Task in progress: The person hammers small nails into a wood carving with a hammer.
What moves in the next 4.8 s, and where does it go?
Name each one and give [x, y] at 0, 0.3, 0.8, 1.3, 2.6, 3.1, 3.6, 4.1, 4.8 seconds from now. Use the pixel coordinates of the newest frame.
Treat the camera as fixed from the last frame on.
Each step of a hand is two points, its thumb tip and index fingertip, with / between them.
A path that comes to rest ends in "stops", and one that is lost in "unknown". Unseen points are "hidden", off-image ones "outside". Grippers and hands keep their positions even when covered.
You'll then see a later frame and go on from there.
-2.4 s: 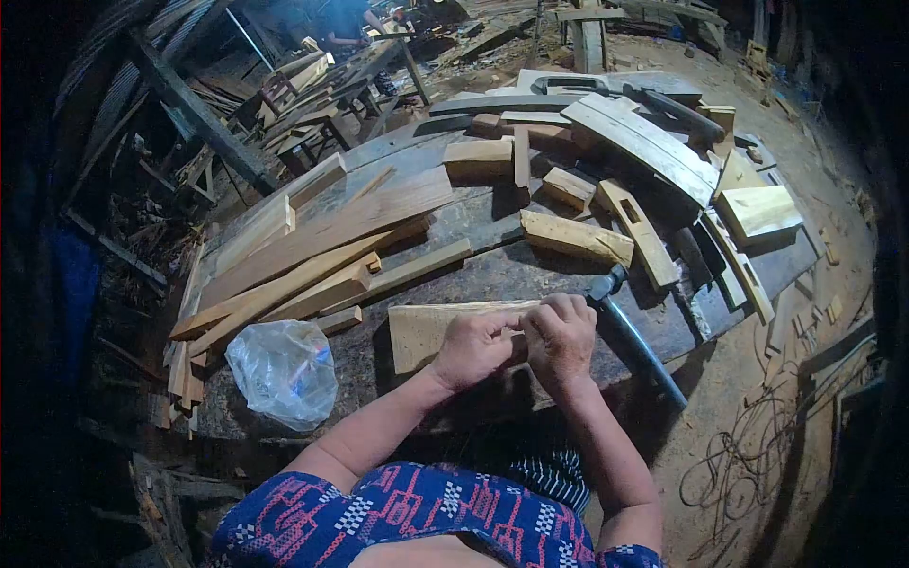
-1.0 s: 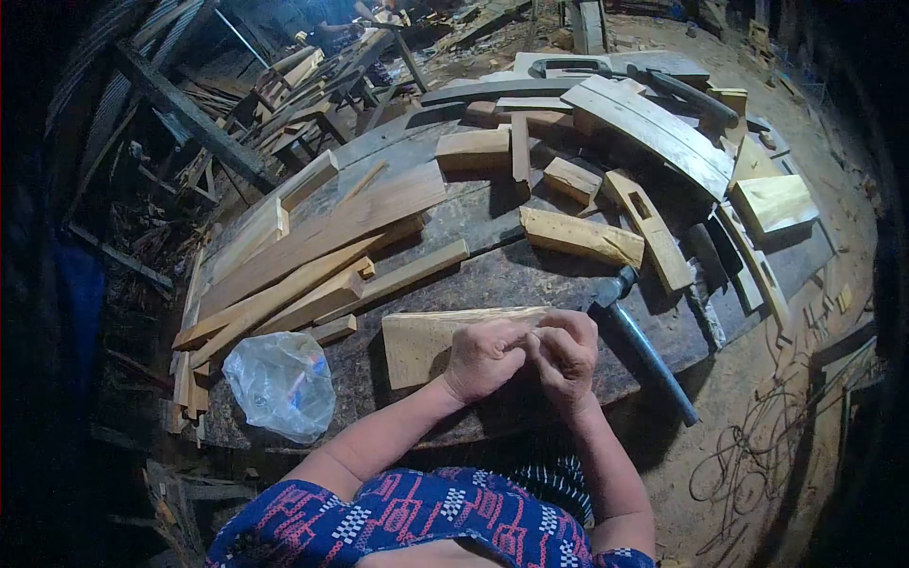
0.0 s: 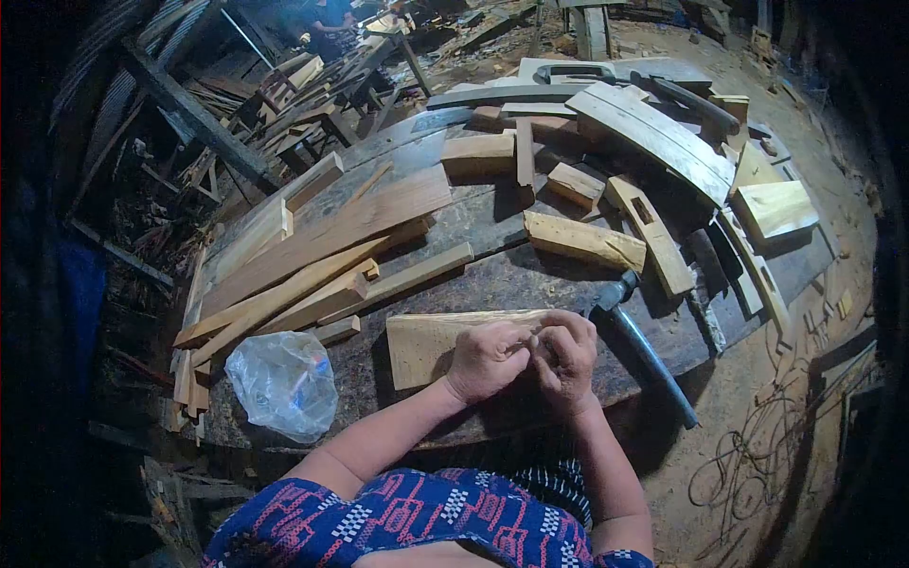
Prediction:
claw hammer: [645, 348] [645, 348] [645, 348] [645, 348] [645, 348] [636, 332] [600, 376] [580, 373] [580, 367]
right hand: [535, 345]/[545, 339] [534, 345]/[544, 338] [538, 348]/[542, 335] [537, 349]/[541, 334] [557, 340]/[567, 318] [626, 336]/[640, 331] [595, 382]/[598, 375] [572, 386]/[579, 363] [571, 375]/[579, 352]

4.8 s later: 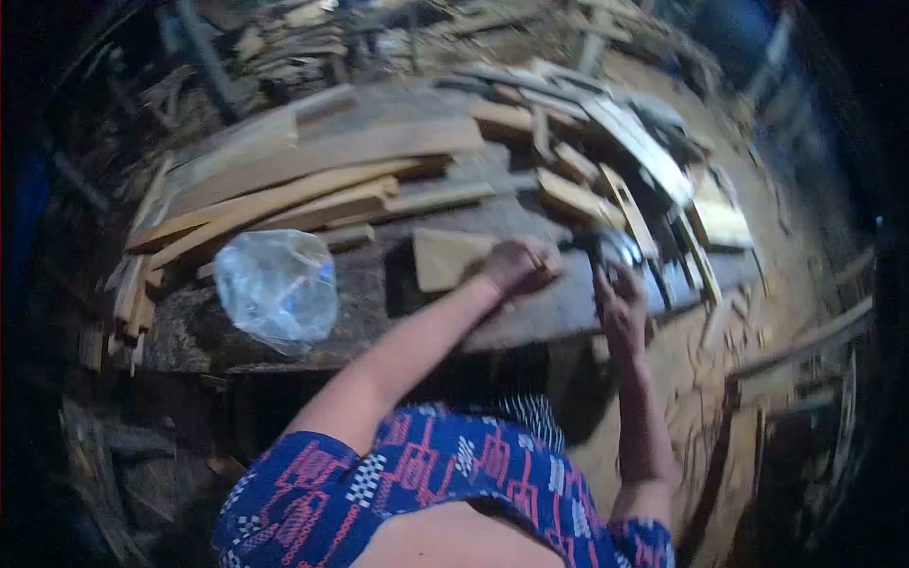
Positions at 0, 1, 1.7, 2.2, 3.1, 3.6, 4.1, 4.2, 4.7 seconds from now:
right hand: [598, 273]/[599, 261] [587, 283]/[591, 263] [581, 286]/[584, 270] [582, 293]/[588, 273] [583, 290]/[590, 272] [580, 289]/[584, 270] [581, 287]/[585, 269] [587, 285]/[590, 267] [588, 284]/[592, 266]

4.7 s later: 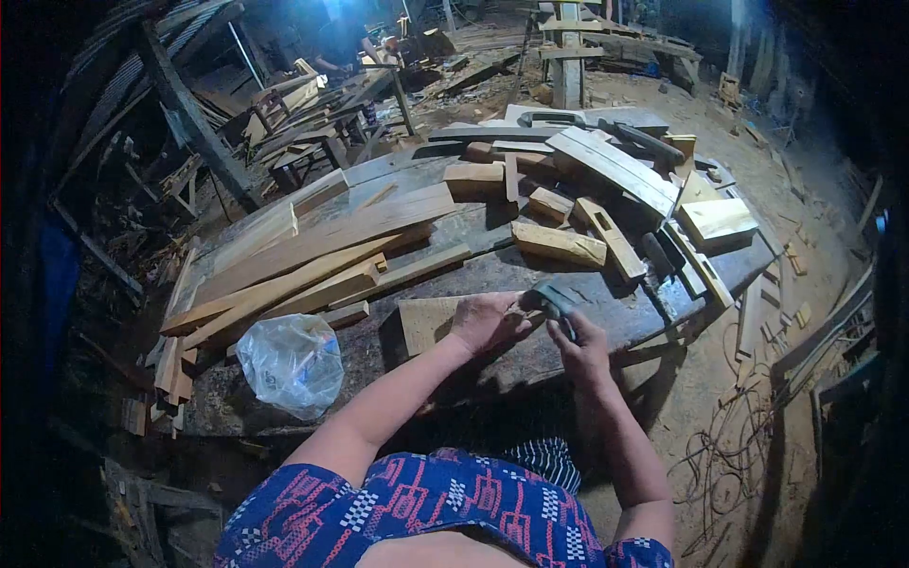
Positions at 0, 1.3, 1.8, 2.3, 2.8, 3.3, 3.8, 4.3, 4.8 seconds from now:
claw hammer: [560, 312] [558, 299] [555, 294] [603, 295] [622, 331] stops
left hand: [531, 323]/[524, 301] [525, 325]/[514, 300] [525, 322]/[511, 303] [510, 298]/[509, 290] [498, 320]/[526, 334] [499, 329]/[534, 342] [495, 344]/[513, 347] [491, 355]/[498, 355] [498, 372]/[500, 371]
right hand: [557, 324]/[561, 305] [557, 314]/[558, 304] [549, 316]/[551, 305] [603, 297]/[606, 284] [541, 337]/[541, 326] [501, 380]/[502, 366] [494, 363]/[504, 360] [498, 348]/[506, 350] [512, 374]/[513, 368]

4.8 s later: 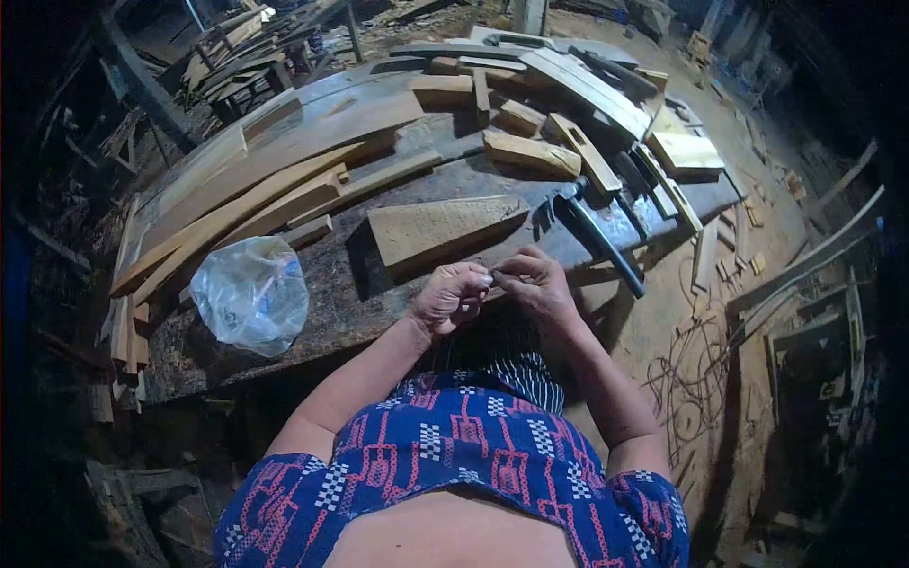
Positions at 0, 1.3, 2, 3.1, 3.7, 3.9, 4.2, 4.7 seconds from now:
claw hammer: [598, 237] [598, 237] [598, 237] [598, 237] [598, 237] [598, 237] [589, 224] [565, 181]
left hand: [485, 278]/[485, 276] [495, 202]/[494, 204] [484, 199]/[491, 197] [496, 207]/[490, 201] [493, 203]/[489, 203] [496, 209]/[490, 207] stops
right hand: [501, 279]/[500, 273] [534, 205]/[534, 191] [504, 197]/[505, 199] [497, 199]/[510, 203] [507, 220]/[502, 203] [545, 212]/[547, 186] [584, 237]/[596, 220] [569, 200]/[564, 201]

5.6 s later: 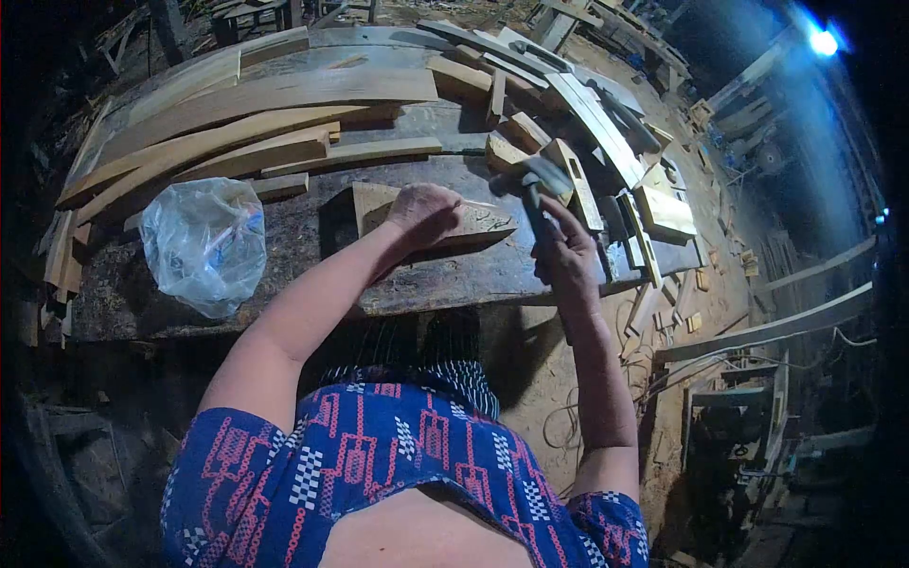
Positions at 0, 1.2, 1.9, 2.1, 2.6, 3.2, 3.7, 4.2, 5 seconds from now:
claw hammer: [535, 206] [524, 222] [574, 240] [563, 251] [570, 278] [570, 278] [570, 278] [570, 278] [558, 245]
left hand: [462, 213]/[456, 206] [461, 213]/[454, 207] [455, 181]/[452, 186] [442, 181]/[460, 193] [447, 199]/[484, 220] [468, 213]/[476, 220] [475, 222]/[478, 218] [481, 225]/[481, 222] [482, 230]/[478, 223]
right hand: [540, 226]/[534, 206] [537, 229]/[529, 210] [576, 252]/[580, 233] [566, 257]/[573, 248] [504, 252]/[505, 239] [513, 226]/[520, 225] [492, 226]/[497, 221] [490, 222]/[497, 221] [554, 255]/[567, 253]

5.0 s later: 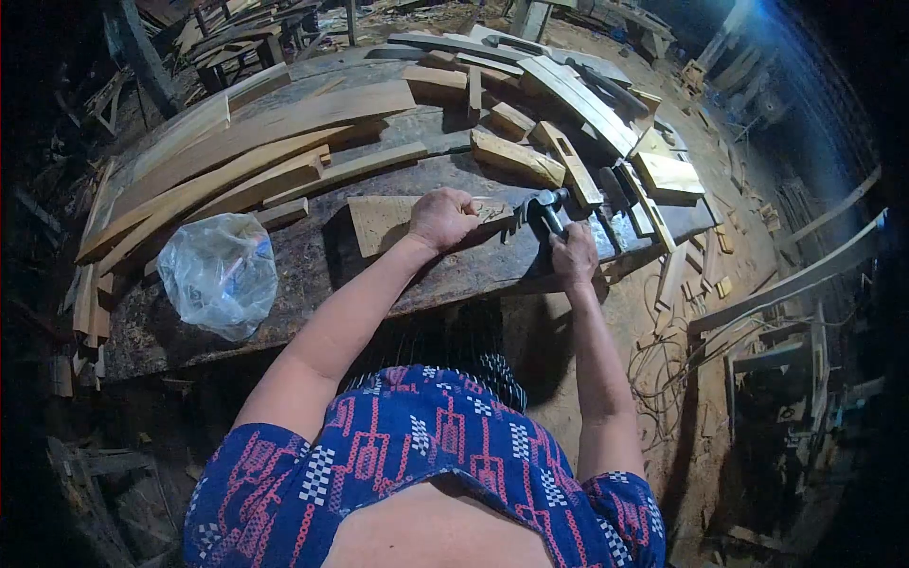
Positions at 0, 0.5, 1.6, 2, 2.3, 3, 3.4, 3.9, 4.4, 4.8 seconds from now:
claw hammer: [555, 224] [516, 227] [520, 210] [520, 207] [506, 227] [501, 228] [506, 239] [572, 231] [565, 264] [565, 264]
left hand: [475, 222]/[470, 216] [474, 219]/[471, 215] [446, 202]/[443, 203] [435, 198]/[428, 205] [437, 201]/[430, 204] [436, 199]/[431, 203] [438, 198]/[432, 202] [422, 181]/[436, 186] [423, 186]/[468, 202] [417, 184]/[483, 206]
right hand: [555, 235]/[568, 231] [524, 253]/[526, 223] [527, 251]/[526, 204] [530, 245]/[524, 200] [522, 254]/[513, 208] [519, 232]/[515, 207] [516, 239]/[511, 228] [573, 238]/[576, 224] [490, 238]/[486, 220] [463, 253]/[456, 233]

